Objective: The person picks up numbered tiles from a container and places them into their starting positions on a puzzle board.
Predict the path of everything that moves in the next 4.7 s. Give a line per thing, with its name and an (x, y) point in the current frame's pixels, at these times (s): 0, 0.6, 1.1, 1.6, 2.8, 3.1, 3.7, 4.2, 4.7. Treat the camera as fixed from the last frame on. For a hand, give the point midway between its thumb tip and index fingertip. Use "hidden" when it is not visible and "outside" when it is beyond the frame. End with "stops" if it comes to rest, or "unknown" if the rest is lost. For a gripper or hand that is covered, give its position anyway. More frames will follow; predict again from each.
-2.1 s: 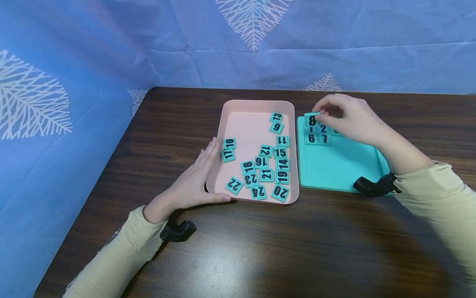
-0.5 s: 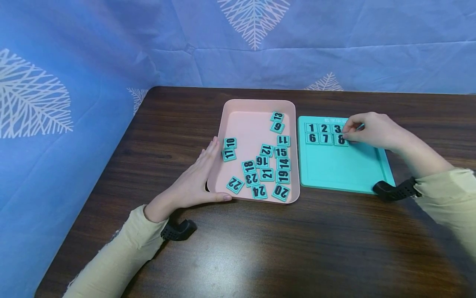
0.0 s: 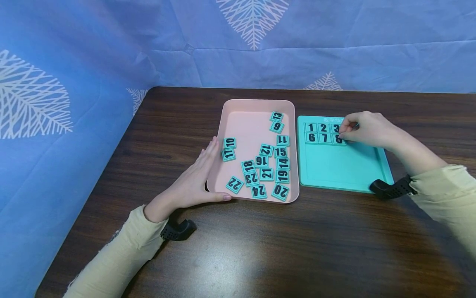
teal number 9 tile: (277, 127) (277, 127) (277, 127) (277, 127) (275, 128) (275, 130) (282, 126) (333, 123) (361, 132)
right hand: (345, 135) (339, 126) (308, 118) (284, 120) (278, 130) (277, 132) (284, 127) (335, 125) (363, 132)

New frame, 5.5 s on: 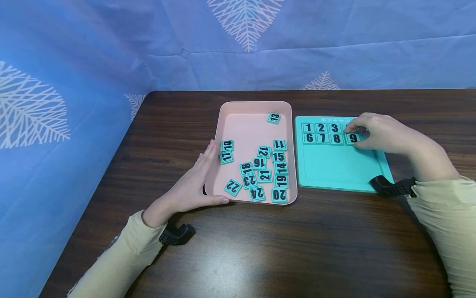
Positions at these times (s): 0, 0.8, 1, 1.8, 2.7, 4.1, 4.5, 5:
right hand: (356, 140) (354, 141) (353, 141) (349, 138) (268, 123) (237, 146) (241, 149) (244, 148)

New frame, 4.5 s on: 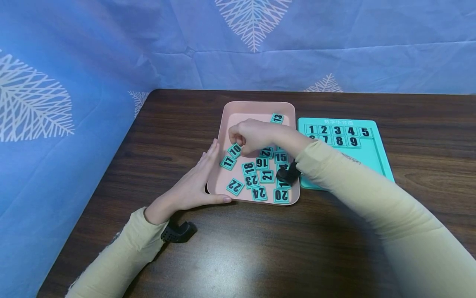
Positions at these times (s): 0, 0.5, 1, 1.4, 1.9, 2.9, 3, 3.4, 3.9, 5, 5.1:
teal number 10 tile: (235, 151) (240, 148) (261, 143) (289, 138) (341, 132) (374, 141) (373, 141) stops
right hand: (244, 149) (248, 148) (271, 144) (299, 140) (351, 133) (380, 140) (379, 141) (377, 143) (375, 144) (367, 127) (361, 125)

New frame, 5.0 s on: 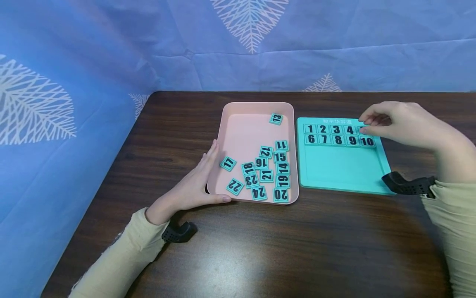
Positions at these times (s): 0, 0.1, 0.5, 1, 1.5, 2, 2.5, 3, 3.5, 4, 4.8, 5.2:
teal number 11 tile: (282, 146) (282, 146) (282, 146) (282, 146) (282, 146) (281, 145) (282, 147) (281, 139) (289, 136) (313, 137) (316, 150) (313, 149)
right hand: (365, 126) (359, 124) (328, 122) (289, 130) (280, 143) (278, 146) (282, 147) (283, 136) (295, 131) (320, 134) (324, 147) (322, 147)

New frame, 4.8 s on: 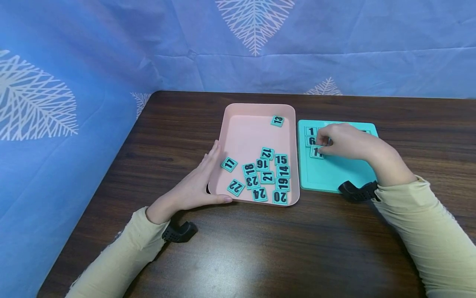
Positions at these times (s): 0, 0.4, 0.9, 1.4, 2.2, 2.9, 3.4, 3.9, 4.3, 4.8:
teal number 12 tile: (267, 153) (267, 153) (267, 153) (267, 153) (267, 153) (267, 152) (267, 153) (269, 151) (274, 146) (298, 139)
right hand: (325, 150) (323, 150) (322, 150) (324, 146) (312, 138) (277, 149) (275, 154) (274, 148) (280, 142) (305, 132)

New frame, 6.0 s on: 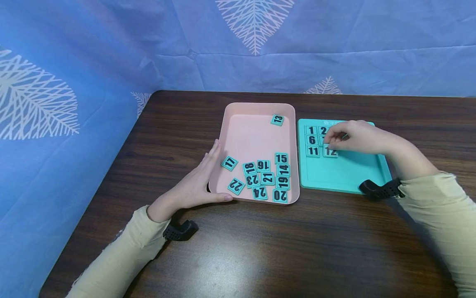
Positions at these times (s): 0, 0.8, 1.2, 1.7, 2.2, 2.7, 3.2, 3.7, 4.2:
right hand: (332, 146) (329, 146) (329, 146) (327, 144) (312, 143) (297, 149) (285, 136) (283, 119) (284, 117)

